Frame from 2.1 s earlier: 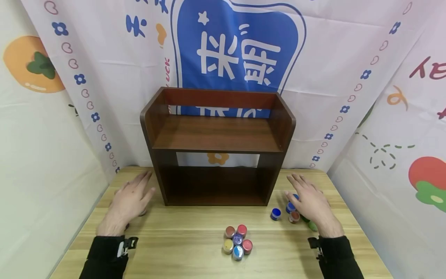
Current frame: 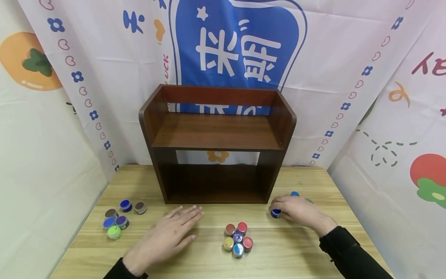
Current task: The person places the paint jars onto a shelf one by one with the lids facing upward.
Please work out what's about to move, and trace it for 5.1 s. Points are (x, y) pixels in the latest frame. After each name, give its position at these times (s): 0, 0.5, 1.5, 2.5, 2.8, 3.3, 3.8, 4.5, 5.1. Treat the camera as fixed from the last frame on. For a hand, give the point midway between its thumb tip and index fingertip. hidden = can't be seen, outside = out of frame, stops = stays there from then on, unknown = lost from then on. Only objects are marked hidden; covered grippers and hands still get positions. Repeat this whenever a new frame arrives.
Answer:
dark blue paint jar: (276, 212) (276, 212) (270, 197) (269, 169) (267, 160) (263, 146) (266, 140) stops
left hand: (194, 224) (197, 226) (204, 215) (208, 205) stops
right hand: (268, 211) (268, 212) (265, 197) (263, 170) (261, 161) (258, 147) (261, 143) (265, 140) (259, 138)

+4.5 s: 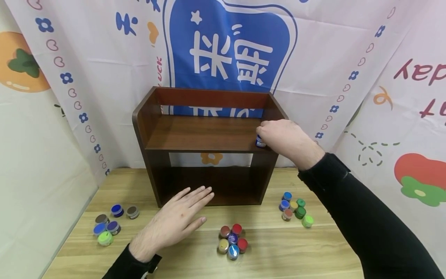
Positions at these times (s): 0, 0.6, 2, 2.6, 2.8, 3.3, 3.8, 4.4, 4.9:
left hand: (205, 206) (205, 207) (208, 216) (214, 223) (216, 226) (218, 229) (218, 232) unknown
right hand: (259, 142) (252, 139) (262, 179) (272, 190) (273, 194) (279, 208) (279, 211) (280, 215) (277, 216)

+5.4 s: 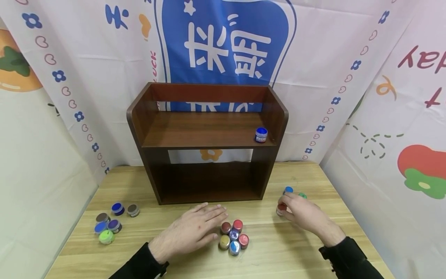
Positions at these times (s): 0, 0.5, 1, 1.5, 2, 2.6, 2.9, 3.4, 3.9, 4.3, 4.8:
reddish-brown paint jar: (281, 209) (272, 197) (263, 181) (258, 166) (253, 149) (248, 133) (248, 134) (252, 133) stops
left hand: (216, 225) (216, 216) (213, 208) (210, 202) stops
right hand: (273, 210) (266, 196) (257, 181) (253, 166) (247, 149) (241, 132) (241, 132) (248, 132) (240, 137) (233, 157) (228, 181)

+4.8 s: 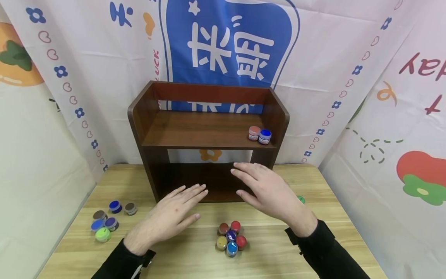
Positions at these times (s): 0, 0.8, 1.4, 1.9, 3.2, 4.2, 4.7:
gray-brown paint jar: (130, 208) (130, 208) hidden hidden (132, 208) (140, 194) (141, 186)
left hand: (199, 203) (172, 200) (154, 206) (137, 207) (129, 205) (137, 193) (137, 185)
right hand: (228, 182) (216, 208) (214, 225) (212, 236) (213, 238) (219, 224) (222, 214)

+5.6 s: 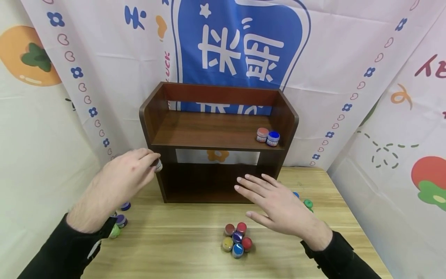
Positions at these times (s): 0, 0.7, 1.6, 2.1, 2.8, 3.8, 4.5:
gray-brown paint jar: (156, 164) (166, 139) (170, 135) (166, 134) (161, 131) stops
left hand: (152, 162) (160, 138) (163, 139) (158, 138) (168, 147) (148, 177) (130, 200)

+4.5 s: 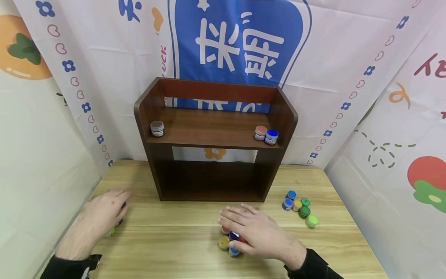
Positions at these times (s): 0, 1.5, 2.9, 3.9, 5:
purple paint jar: hidden (124, 211) (154, 181) (167, 153) (177, 129)
left hand: (126, 199) (121, 210) (152, 178) (166, 150) (172, 127)
right hand: (217, 231) (217, 232) (226, 212) (235, 198) unknown

